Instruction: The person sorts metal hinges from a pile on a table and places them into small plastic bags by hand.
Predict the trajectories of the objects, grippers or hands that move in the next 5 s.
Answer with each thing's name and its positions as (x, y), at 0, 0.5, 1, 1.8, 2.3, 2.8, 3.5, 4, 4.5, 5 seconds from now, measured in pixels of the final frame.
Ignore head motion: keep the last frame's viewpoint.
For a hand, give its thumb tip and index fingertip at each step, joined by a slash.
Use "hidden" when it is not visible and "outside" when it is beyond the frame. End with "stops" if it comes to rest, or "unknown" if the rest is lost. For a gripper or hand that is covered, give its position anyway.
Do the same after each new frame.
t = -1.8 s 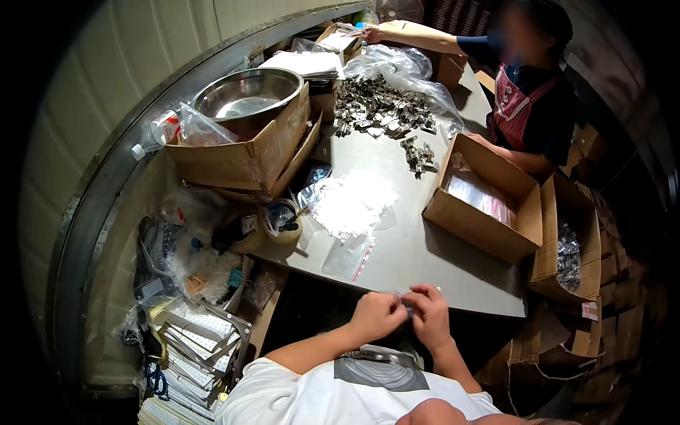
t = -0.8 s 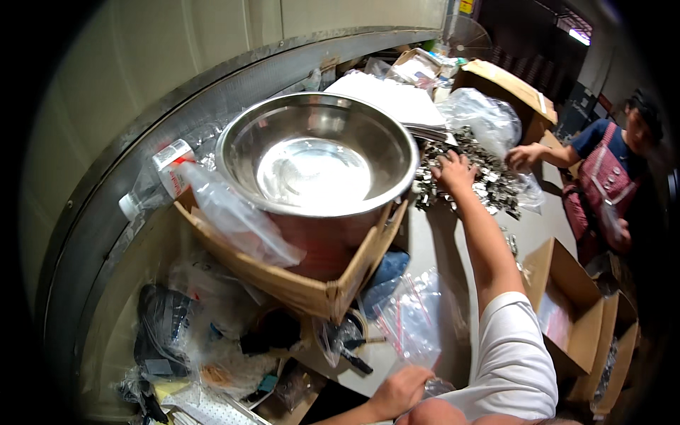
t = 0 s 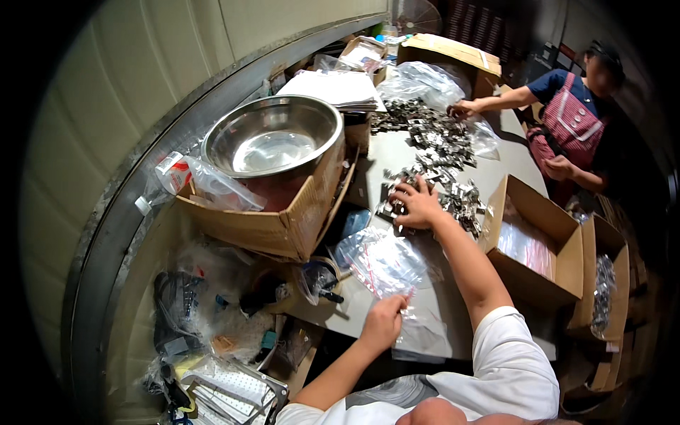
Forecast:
clear zip bag: (421, 336) (396, 309) (398, 339) (389, 341) (440, 355) (457, 362) (461, 327) (462, 321) (474, 321) (461, 317)
bunch of metal hinges: (423, 200) (438, 247) stops
metal hinge: hidden hidden (463, 320) (458, 334) (450, 361) (455, 369) (463, 318) (463, 314) (478, 312) (460, 306)
metal hinge: hidden hidden (496, 319) (496, 319) (496, 319) (486, 330) (518, 341) (476, 358) (475, 349) (465, 320)
left hand: (396, 312)/(402, 308) (372, 299)/(379, 289) (392, 313)/(400, 311) (369, 321)/(384, 312) (436, 364)/(451, 341) (442, 368)/(465, 343) (445, 360)/(458, 353) (450, 357)/(471, 341) (453, 366)/(478, 342) (446, 371)/(467, 346)
right hand: (397, 223)/(393, 197) (439, 309)/(444, 293) (460, 338)/(474, 334) (475, 346)/(476, 346) (453, 362)/(466, 361) (479, 350)/(483, 346) (521, 356)/(525, 353) (480, 379)/(479, 378) (484, 355)/(481, 349) (469, 343)/(470, 337)

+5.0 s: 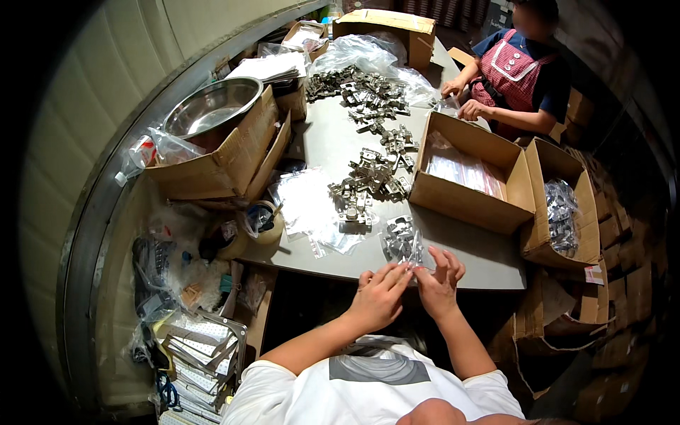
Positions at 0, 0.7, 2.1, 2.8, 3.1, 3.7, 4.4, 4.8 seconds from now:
clear zip bag: (402, 244) (396, 238) (455, 281) hidden hidden hidden hidden hidden
clear zip bag: hidden hidden hidden (312, 208) (370, 262) (363, 281) (344, 296) (339, 299)
metal hinge: (398, 234) (392, 226) (444, 287) hidden hidden hidden hidden hidden
metal hinge: (407, 248) (401, 236) (459, 282) hidden hidden hidden hidden hidden
left hand: (397, 302)/(411, 271) (382, 270)/(388, 261) (390, 272)/(390, 270) (318, 207)/(308, 215) (375, 273)/(382, 268) (381, 289)/(383, 294) (338, 278)/(332, 273) (331, 297)/(342, 289)
right hand: (419, 273)/(418, 266) (401, 281)/(402, 259) (491, 265)/(495, 269) (426, 266)/(434, 263) (388, 277)/(388, 264) (393, 295)/(394, 289) (365, 322)/(371, 312) (367, 222)/(361, 207)

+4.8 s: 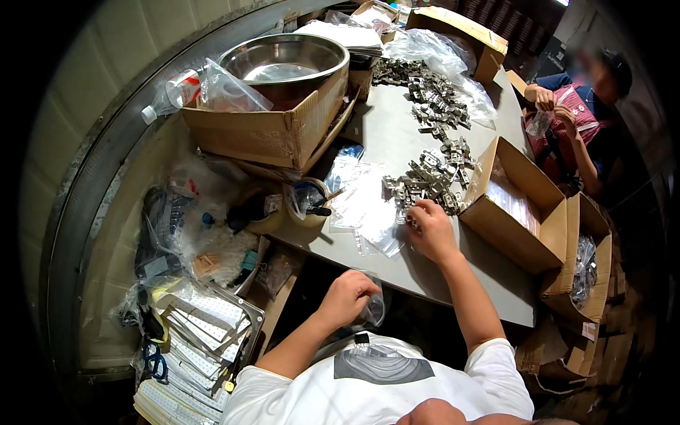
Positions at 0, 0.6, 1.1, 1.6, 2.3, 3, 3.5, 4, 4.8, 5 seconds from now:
clear zip bag: (371, 301) (380, 272) (405, 261) (403, 271) (430, 265) (451, 272) (440, 285) (443, 272) (453, 259) (454, 258)
metal hinge: (408, 215) (467, 270) (469, 270) (439, 297) (438, 268) (455, 267) (446, 282) (452, 257) (460, 245) (459, 244)
metal hinge: hidden (423, 222) (423, 222) (423, 222) (423, 222) (423, 222) (422, 222) (461, 293) (448, 282) (456, 287)
left hand: (363, 297)/(377, 291) (360, 279)/(388, 255) (390, 259)/(394, 262) (407, 292)/(425, 275) (430, 305)/(450, 283) (433, 306)/(458, 295) (421, 309)/(437, 302) (418, 300)/(437, 282) (428, 308)/(444, 282) (428, 301)/(441, 270)
right hand: (413, 228)/(412, 212) (484, 256)/(483, 246) (470, 290)/(479, 292) (443, 315)/(452, 315) (432, 309)/(438, 306) (445, 295)/(459, 293) (434, 235)/(428, 229) (467, 316)/(465, 315) (441, 299)/(444, 295) (457, 296)/(453, 293)

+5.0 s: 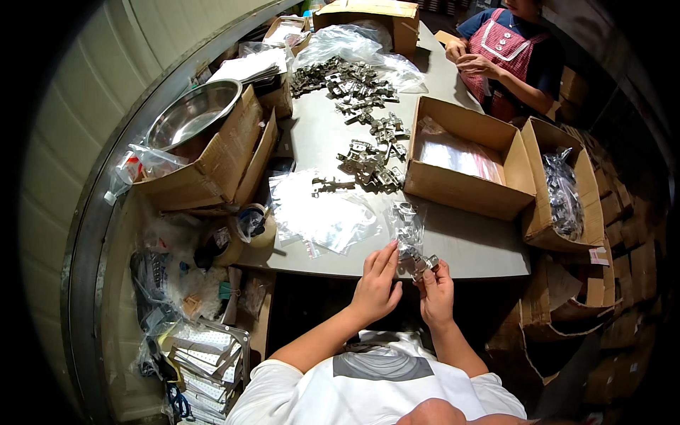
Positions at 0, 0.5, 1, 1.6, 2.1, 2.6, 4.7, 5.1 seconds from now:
clear zip bag: (407, 234) (392, 234) (382, 234) (419, 278) (449, 276) (431, 275) hidden hidden
clear zip bag: hidden hidden hidden hidden hidden hidden (406, 290) (383, 265)
metal hinge: (405, 218) (392, 223) (375, 226) (411, 285) (437, 278) hidden hidden hidden
metal hinge: (419, 261) (392, 241) (385, 239) (428, 284) (453, 281) hidden hidden hidden
left hand: (396, 283)/(396, 250) (406, 300)/(406, 263) (387, 286)/(393, 266) (386, 259)/(390, 253) (429, 270)/(432, 257) (423, 274)/(420, 266) (378, 290)/(374, 294) (386, 288)/(384, 288)
right hand: (426, 270)/(421, 268) (405, 264)/(402, 258) (397, 258)/(395, 239) (443, 266)/(446, 260) (452, 280)/(464, 267) (437, 275)/(438, 272) (435, 267)/(423, 259) (396, 291)/(399, 287)

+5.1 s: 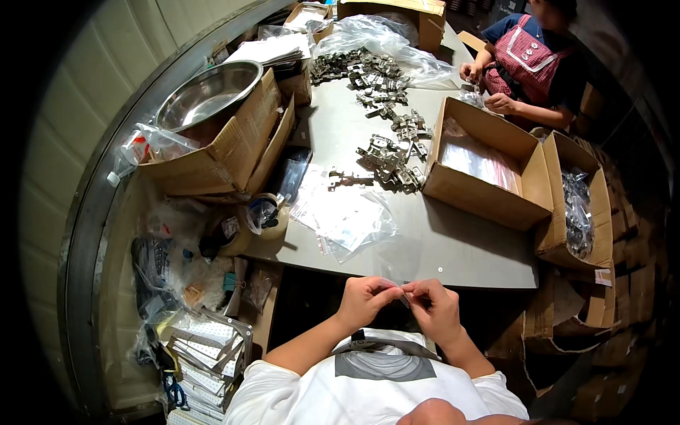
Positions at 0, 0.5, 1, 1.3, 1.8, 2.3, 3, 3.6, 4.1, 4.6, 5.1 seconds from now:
clear zip bag: (397, 268) (394, 266) (391, 269) (372, 282) (322, 241) (378, 237) (390, 250) (391, 233) (386, 245) (377, 234) (389, 236)
metal hinge: (350, 180) (350, 180) (350, 180) (350, 180) (380, 180) (414, 262) (403, 262) (384, 224) (382, 236) (378, 225) (386, 227)
metal hinge: hidden hidden hidden hidden hidden hidden hidden hidden (381, 158) (401, 264) (390, 241)
left hand: (398, 291)/(395, 290) (407, 288)/(405, 289) (387, 279)/(379, 286) (344, 295)/(350, 294) (299, 265)/(300, 244) (380, 260)/(385, 241) (406, 280)/(414, 252) (395, 275)/(412, 250) (387, 275)/(391, 261) (375, 267)/(382, 250) (398, 282)/(411, 258)
right hand: (409, 295)/(413, 291) (417, 295)/(418, 290) (398, 307)/(401, 299) (389, 268)/(385, 260) (392, 187)/(400, 180) (436, 275)/(446, 271) (406, 278)/(413, 270) (412, 256)/(423, 252) (394, 169)/(394, 166) (426, 278)/(426, 277) (409, 268)/(406, 266)

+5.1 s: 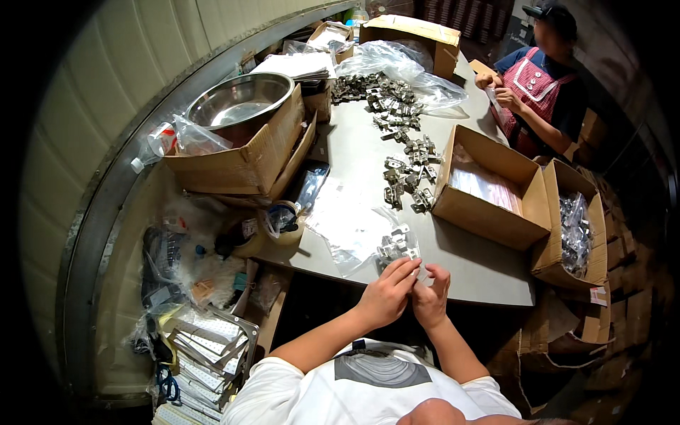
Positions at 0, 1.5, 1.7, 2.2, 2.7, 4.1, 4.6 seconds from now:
clear zip bag: (397, 250) (433, 287) (440, 289) hidden hidden hidden hidden
clear zip bag: hidden hidden hidden (338, 212) (371, 259) (386, 316) (377, 299)
metal hinge: (395, 241) (434, 288) (440, 290) hidden hidden hidden hidden
metal hinge: (397, 255) (437, 289) (448, 290) hidden hidden hidden hidden
left hand: (403, 293)/(417, 271) (413, 274)/(391, 268) (412, 276)/(390, 265) (336, 213)/(333, 208) (371, 276)/(378, 275) (346, 309)/(356, 311) (353, 301)/(365, 291)
right hand: (413, 282)/(411, 279) (462, 289)/(464, 285) (481, 284)/(484, 281) (535, 241)/(540, 243) (379, 285)/(372, 272) (393, 224)/(400, 218) (404, 198)/(408, 192)

